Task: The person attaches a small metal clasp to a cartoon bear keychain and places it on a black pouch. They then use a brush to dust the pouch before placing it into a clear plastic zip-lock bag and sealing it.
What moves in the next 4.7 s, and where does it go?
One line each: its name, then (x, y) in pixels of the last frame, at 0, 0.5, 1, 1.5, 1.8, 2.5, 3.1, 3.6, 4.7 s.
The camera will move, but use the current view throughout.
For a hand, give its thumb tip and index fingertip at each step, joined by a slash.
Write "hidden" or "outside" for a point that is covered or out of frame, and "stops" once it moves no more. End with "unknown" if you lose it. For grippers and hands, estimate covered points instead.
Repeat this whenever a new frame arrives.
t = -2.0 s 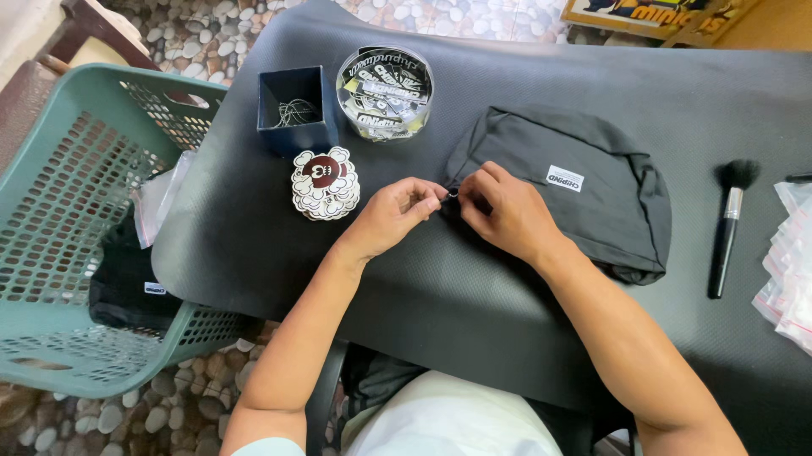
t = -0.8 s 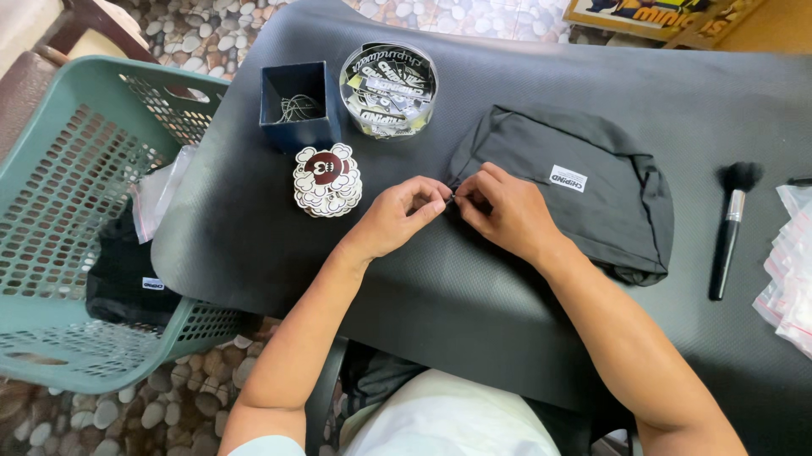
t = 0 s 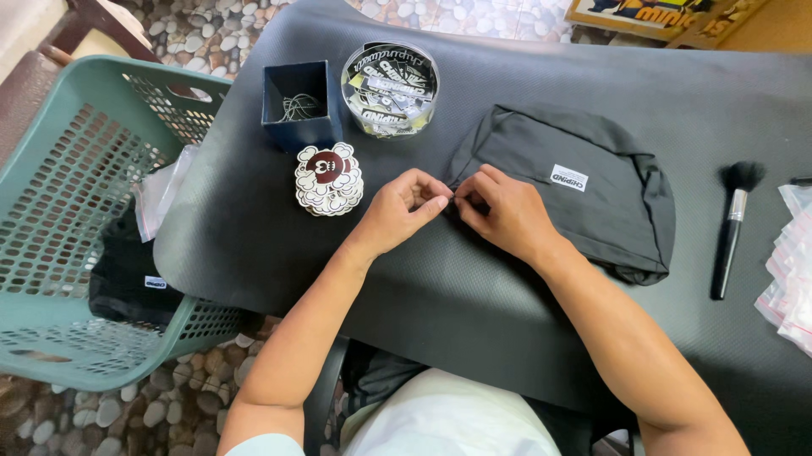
maroon and white cartoon keychain tag: (326, 166) (326, 166) (326, 166) (326, 166) (326, 166) (326, 166) (326, 166) (326, 166) (453, 140)
thin wire loop clasp: (453, 196) (451, 197) (466, 189) (468, 197) (467, 197) (463, 188) (472, 184) (461, 193) (463, 192)
left hand: (446, 202)/(443, 192) (446, 199)/(440, 184) (448, 185)/(450, 179) (460, 169)/(464, 151) (461, 176)/(463, 160) (468, 175)/(464, 157) (468, 175)/(466, 163) (315, 160)/(278, 161) (435, 151)/(420, 138)
right hand: (455, 204)/(464, 196) (457, 205)/(461, 196) (487, 188)/(481, 182) (482, 195)/(481, 187) (478, 192)/(474, 187) (472, 181)/(473, 170) stops

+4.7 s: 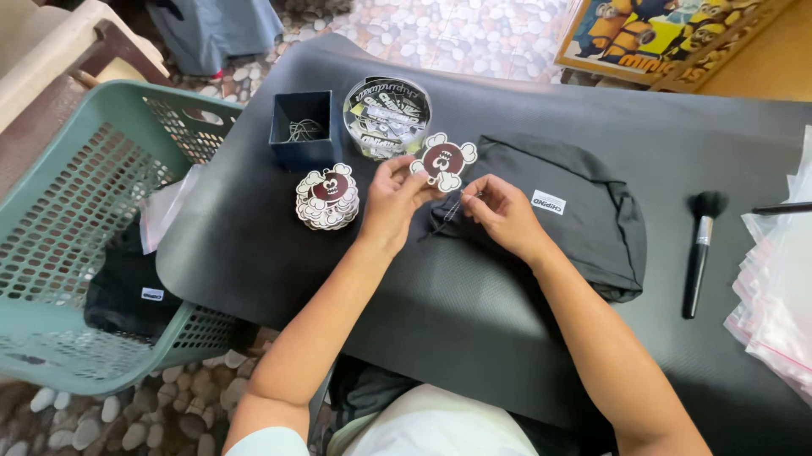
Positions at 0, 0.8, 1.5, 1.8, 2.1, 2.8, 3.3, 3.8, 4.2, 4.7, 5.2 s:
maroon and white cartoon keychain tag: (443, 162) (460, 172) (457, 172) (459, 174) (459, 174) (460, 176) (462, 176) (460, 176) (445, 187) (445, 194) (441, 195)
thin wire loop clasp: (452, 210) (448, 209) (450, 206) (451, 204) (455, 197) (456, 197) (458, 198) (451, 209) (457, 217) (458, 199) (457, 192)
left hand: (426, 171)/(413, 160) (445, 185)/(434, 178) (444, 188)/(443, 181) (443, 188)/(446, 182) (450, 201)/(448, 180) (453, 199)/(452, 187) (453, 201)/(459, 190) (449, 196)/(447, 193) (449, 190)/(447, 194) (454, 190)/(455, 186) (458, 196)/(443, 185)
right hand: (464, 198)/(463, 195) (452, 198)/(456, 197) (454, 199)/(457, 198) (454, 199)/(457, 200) (454, 200)/(457, 201) (452, 199)/(457, 201) (453, 200)/(456, 199) (452, 205)/(456, 202) (477, 212)/(474, 209) (467, 200)/(466, 194) (465, 202)/(461, 183)

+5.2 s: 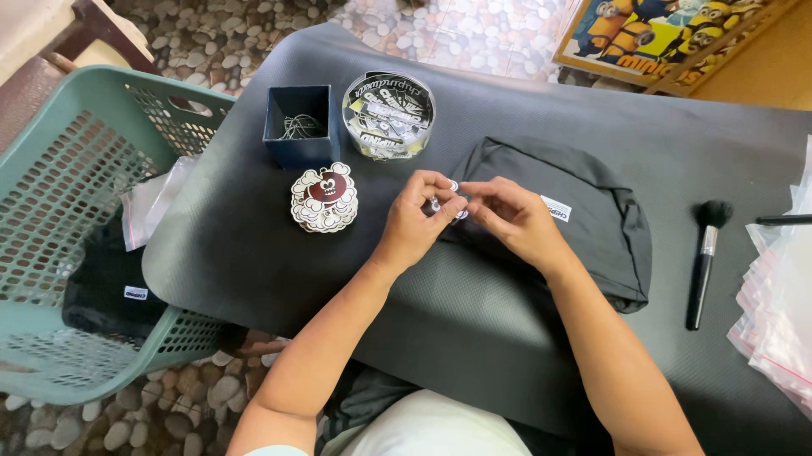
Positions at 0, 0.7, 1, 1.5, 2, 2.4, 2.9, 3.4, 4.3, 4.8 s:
thin wire loop clasp: (461, 198) (470, 203) (473, 209) (470, 202) (466, 202) (465, 199) (464, 200) (460, 200) (457, 202) (455, 208)
left hand: (462, 202)/(446, 190) (467, 213)/(459, 194) (469, 224)/(467, 210) (466, 206)/(463, 206) (462, 203)/(460, 197) (467, 207)/(469, 199) (467, 212)/(467, 206) (460, 205)/(463, 202) (452, 202)/(457, 196) (451, 204)/(454, 200)
right hand: (469, 209)/(465, 189) (483, 200)/(483, 196) (482, 201)/(482, 199) (476, 203)/(474, 197) (475, 200)/(473, 196) (469, 200)/(470, 198) (468, 198)/(464, 194) (463, 200)/(465, 198) (463, 200)/(466, 202) (454, 218)/(458, 215)

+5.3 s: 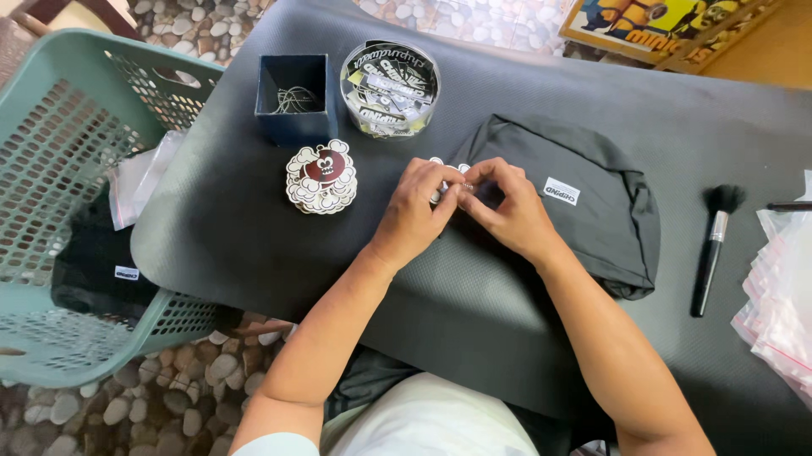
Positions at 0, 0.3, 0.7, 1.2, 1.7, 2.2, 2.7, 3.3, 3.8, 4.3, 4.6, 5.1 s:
right hand: (459, 199)/(466, 181) (457, 196)/(466, 186) (454, 194)/(462, 186) (458, 193)/(462, 187) (461, 194)/(467, 183) (456, 192)/(459, 180) (462, 191)/(463, 183) (466, 183)/(469, 172) (467, 180)/(465, 175) (467, 186)/(466, 178) stops

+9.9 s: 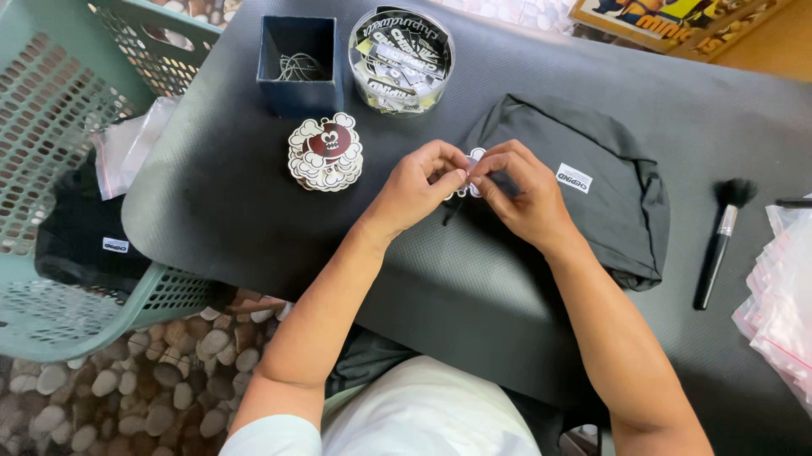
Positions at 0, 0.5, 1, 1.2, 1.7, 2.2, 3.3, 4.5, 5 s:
maroon and white cartoon keychain tag: (464, 172) (463, 174) (463, 174) (461, 171) (461, 168) (461, 170) (460, 166) (459, 168) (494, 159)
thin wire loop clasp: (467, 172) (471, 175) (467, 173) (465, 173) (464, 173) (463, 173) (463, 173) (457, 195) hidden
left hand: (465, 174)/(471, 164) (469, 174)/(474, 171) (466, 168)/(469, 171) (461, 165)/(461, 167) (450, 163)/(450, 164) (450, 160)/(451, 163) (459, 161)/(455, 163) (434, 156)/(433, 145) (460, 180)/(460, 167)
right hand: (470, 174)/(475, 172) (475, 174)/(478, 173) (470, 175)/(472, 173) (471, 172)/(473, 167) (472, 174)/(474, 172) (476, 174)/(477, 171) (463, 181)/(468, 177) (486, 165)/(492, 150) (508, 166)/(509, 144)

